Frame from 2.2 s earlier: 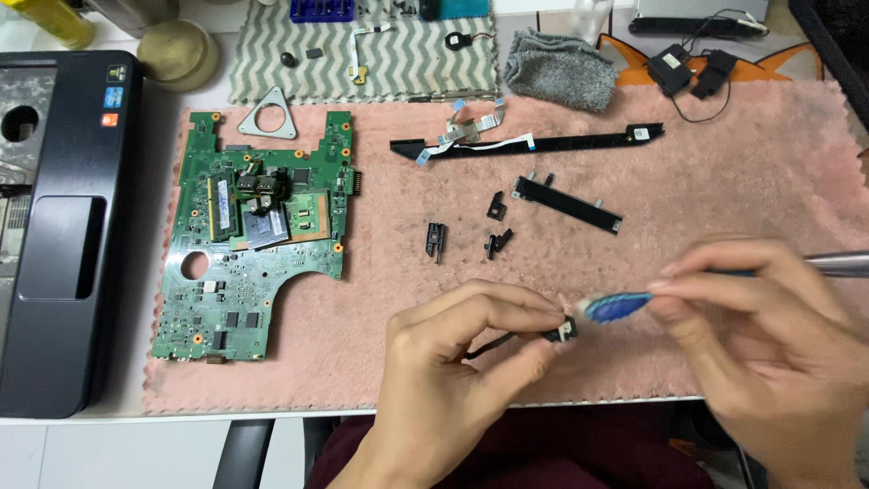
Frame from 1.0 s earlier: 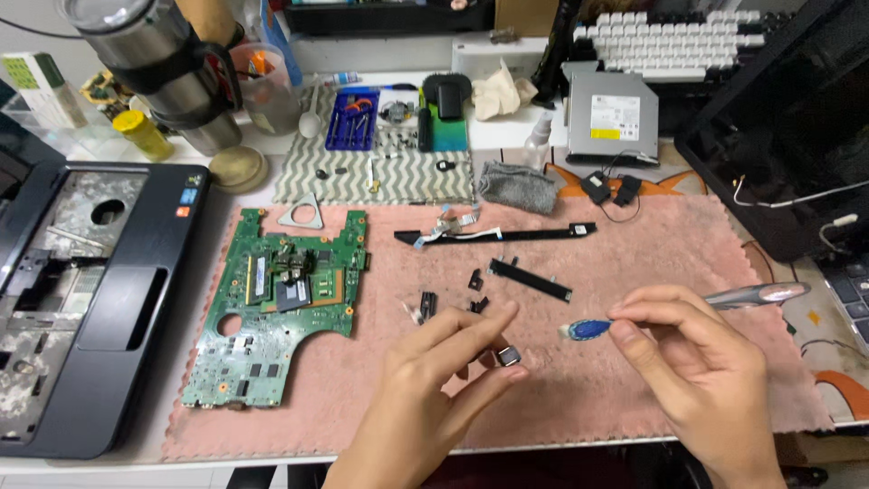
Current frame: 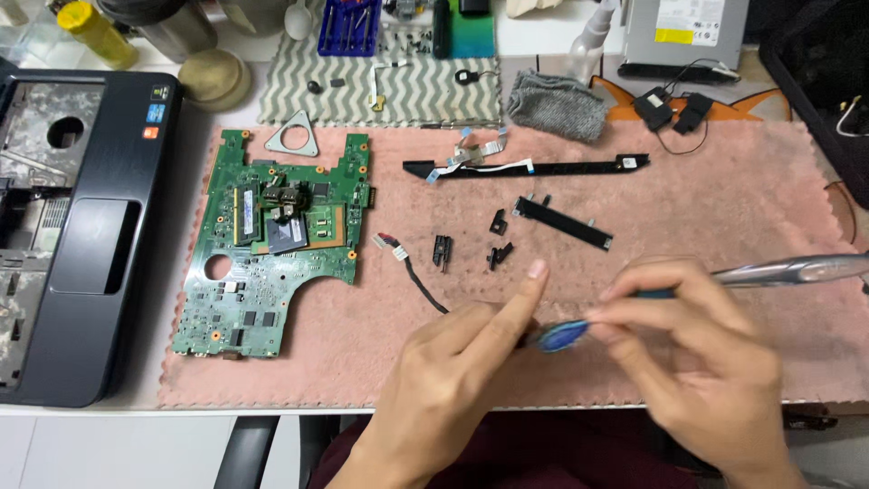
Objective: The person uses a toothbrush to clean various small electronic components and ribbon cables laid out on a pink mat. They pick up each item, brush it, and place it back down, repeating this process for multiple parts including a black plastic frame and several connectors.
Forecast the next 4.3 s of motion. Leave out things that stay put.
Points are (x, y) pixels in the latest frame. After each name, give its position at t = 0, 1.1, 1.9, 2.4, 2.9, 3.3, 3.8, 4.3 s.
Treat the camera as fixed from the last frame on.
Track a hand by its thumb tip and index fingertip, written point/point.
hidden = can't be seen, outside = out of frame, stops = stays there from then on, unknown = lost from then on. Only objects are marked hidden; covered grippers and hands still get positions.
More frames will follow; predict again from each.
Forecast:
blue and silver toothbrush: (706, 283) (654, 281) (726, 323) (663, 308) (669, 300) (677, 285) (668, 288) (648, 281)
black power jack cable: (437, 304) (455, 315) (537, 304) (561, 298) (568, 301) (562, 300) (539, 315) (533, 317)
left hand: (511, 331)/(538, 272) (504, 364)/(505, 350) (519, 374)/(531, 357) (542, 360)/(524, 365) (533, 359)/(515, 365) (532, 358)/(510, 361) (506, 337)/(486, 314) (500, 324)/(492, 323)
right hand: (597, 323)/(589, 312) (565, 338)/(566, 325) (627, 329)/(633, 318) (570, 323)/(563, 320) (572, 322)/(578, 318) (591, 303)/(580, 313) (567, 306)/(574, 295) (550, 319)/(559, 303)

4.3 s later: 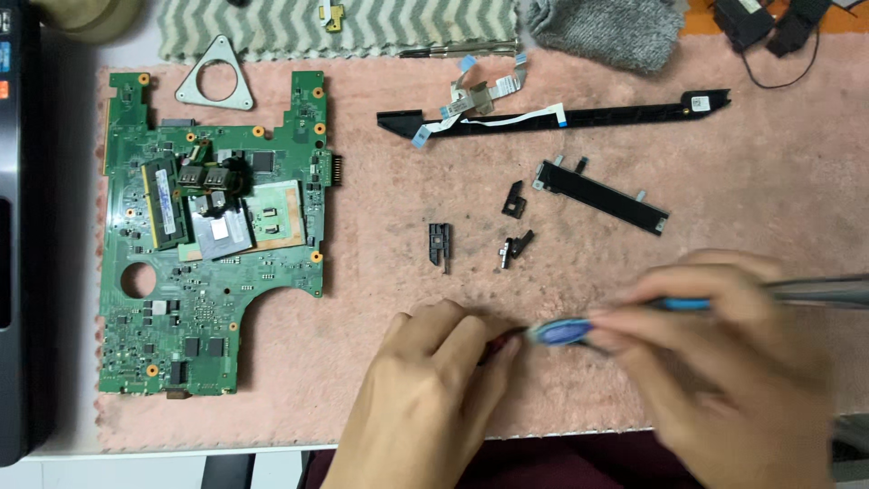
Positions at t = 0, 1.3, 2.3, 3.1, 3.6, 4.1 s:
blue and silver toothbrush: (733, 299) (710, 326) (834, 255) (806, 235) (765, 232) (829, 248)
black power jack cable: (563, 337) (557, 312) (548, 308) (540, 311) (526, 312) (478, 227)
left hand: (519, 347)/(508, 341) (512, 364)/(506, 343) (501, 349)/(502, 333) (485, 349)/(479, 341) (476, 340)/(462, 353) (393, 249)/(403, 258)
right hand: (584, 335)/(598, 317) (573, 331)/(576, 329) (672, 258)/(678, 245) (652, 253)/(650, 241) (633, 269)/(630, 251) (698, 247)/(704, 237)

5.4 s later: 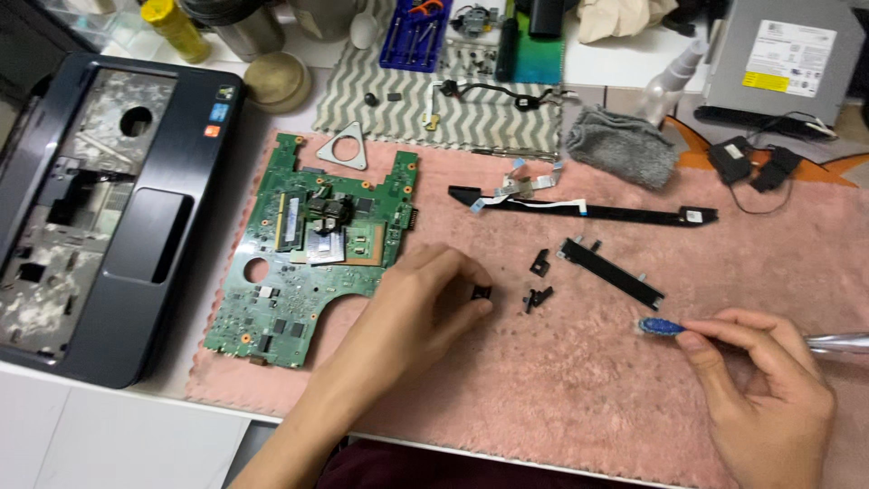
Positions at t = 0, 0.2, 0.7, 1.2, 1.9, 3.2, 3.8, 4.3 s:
blue and silver toothbrush: (787, 341) (829, 356) (797, 385) (712, 390) (722, 361) (720, 335) (696, 355) (696, 348)
black plastic latch with spring: (479, 292) (501, 310) (538, 354) (542, 370) (547, 366) (525, 354) (535, 354) (521, 368)
left hand: (486, 307)/(483, 290) (508, 322)/(507, 291) (538, 380)/(533, 343) (547, 416)/(528, 382) (547, 405)/(529, 372) (530, 376)/(532, 348) (539, 383)/(540, 318) (528, 400)/(522, 316)
right hand: (691, 329)/(694, 320) (725, 328)/(726, 334) (671, 370)/(675, 359) (573, 387)/(569, 379) (589, 365)/(589, 359) (614, 348)/(614, 339) (580, 364)/(580, 347) (586, 368)/(581, 355)

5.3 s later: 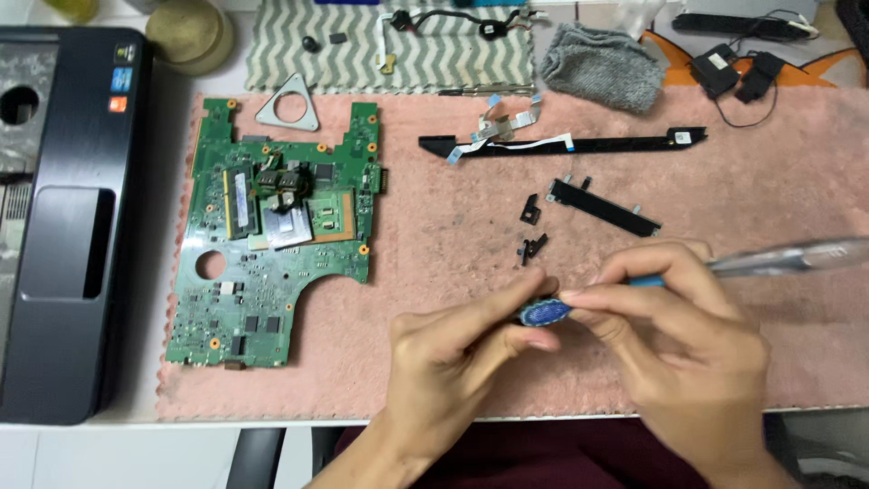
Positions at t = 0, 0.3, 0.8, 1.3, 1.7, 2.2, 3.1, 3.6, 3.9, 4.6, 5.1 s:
blue and silver toothbrush: (699, 272) (749, 232) (846, 210) (758, 233) (743, 240) (779, 228) (808, 283) (772, 275) (749, 273) (730, 293) (709, 292)
black plastic latch with spring: (535, 310) (542, 305) (545, 334) (517, 151) (503, 58) stops
small black angled bracket: (530, 209) (530, 209) (530, 209) (530, 209) (530, 209) (532, 206) (577, 294) (578, 324) (564, 329) (568, 327) (554, 330)
left hand: (547, 345)/(539, 277) (550, 339)/(544, 268) (549, 357)/(521, 319) (464, 70)/(475, 41) (502, 50)/(492, 39) (535, 226)/(541, 189) (584, 334)/(578, 268) (591, 357)/(580, 306) (577, 360)/(572, 307) (578, 368)/(557, 314) (571, 370)/(551, 315)
right hand: (575, 303)/(567, 291) (643, 257)/(633, 248) (738, 222)/(746, 204) (667, 260)/(663, 247) (664, 263)/(660, 250) (709, 245)/(690, 244) (655, 294)/(658, 279) (626, 300)/(627, 284) (612, 299)/(601, 292) (604, 344)/(600, 319) (588, 338)/(576, 327)

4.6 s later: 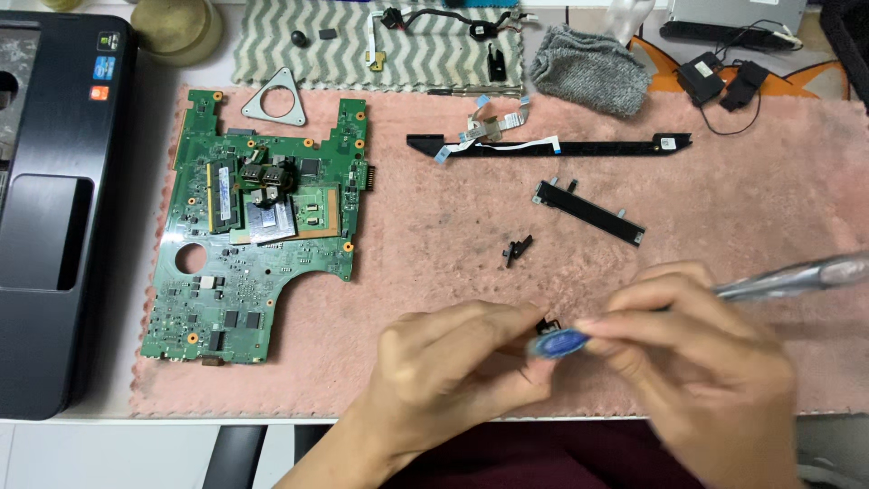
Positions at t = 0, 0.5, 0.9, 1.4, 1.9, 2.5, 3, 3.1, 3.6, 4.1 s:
blue and silver toothbrush: (706, 297) (685, 296) (727, 277) (721, 298) (706, 312) (722, 301) (798, 251) (806, 251) (788, 251) (789, 253)
small black angled bracket: (547, 329) (533, 331) (535, 320) (552, 313) (543, 319) (540, 320) (478, 58) (481, 61) stops
left hand: (556, 369)/(537, 316) (549, 372)/(531, 316) (543, 354)/(532, 297) (556, 351)/(555, 287) (546, 371)/(547, 299) (539, 357)/(546, 303) (486, 80)/(486, 32) (492, 85)/(478, 44) (474, 72)/(472, 43) (524, 275)/(528, 230)
right hand: (583, 346)/(579, 321) (567, 340)/(556, 329) (617, 296)/(617, 289) (605, 316)/(607, 302) (583, 330)/(583, 315) (579, 323)/(574, 316) (690, 239)/(694, 230) (698, 239)/(704, 229) (680, 245)/(687, 235) (684, 247)/(688, 236)

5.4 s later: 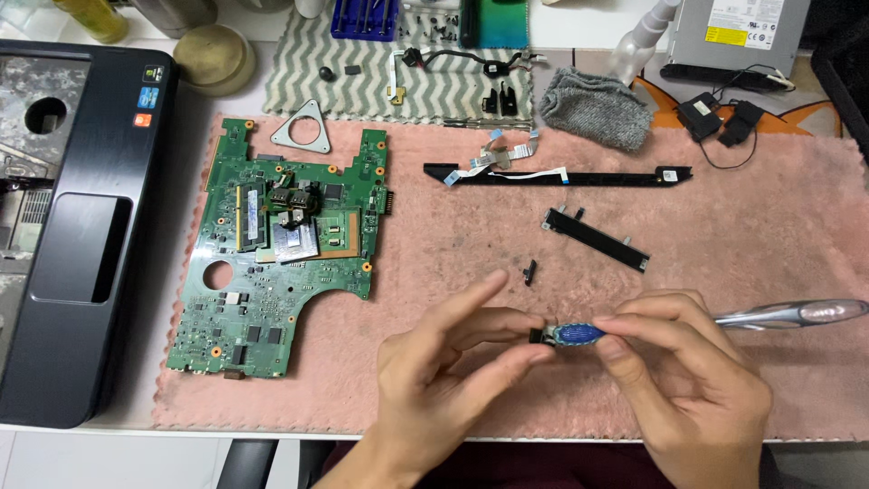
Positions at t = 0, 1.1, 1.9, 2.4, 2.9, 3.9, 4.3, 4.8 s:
blue and silver toothbrush: (709, 322) (687, 326) (722, 307) (700, 320) (700, 328) (756, 293) stops
small black plastic slider: (538, 336) (524, 333) (508, 311) (536, 324) (535, 331) (470, 100) (479, 97) (479, 97)
left hand: (537, 362)/(500, 277) (524, 342)/(507, 308) (499, 316)/(481, 280) (525, 331)/(539, 310) (531, 337)/(544, 295) (461, 88)/(484, 69) (468, 78)/(488, 59) (545, 290)/(548, 281)
right hand: (600, 335)/(597, 324) (572, 333)/(575, 319) (615, 303)/(617, 292) (590, 328)/(591, 314) (574, 338)/(582, 326) (640, 282)/(639, 275) (636, 285)/(635, 276) (644, 282)/(646, 271)

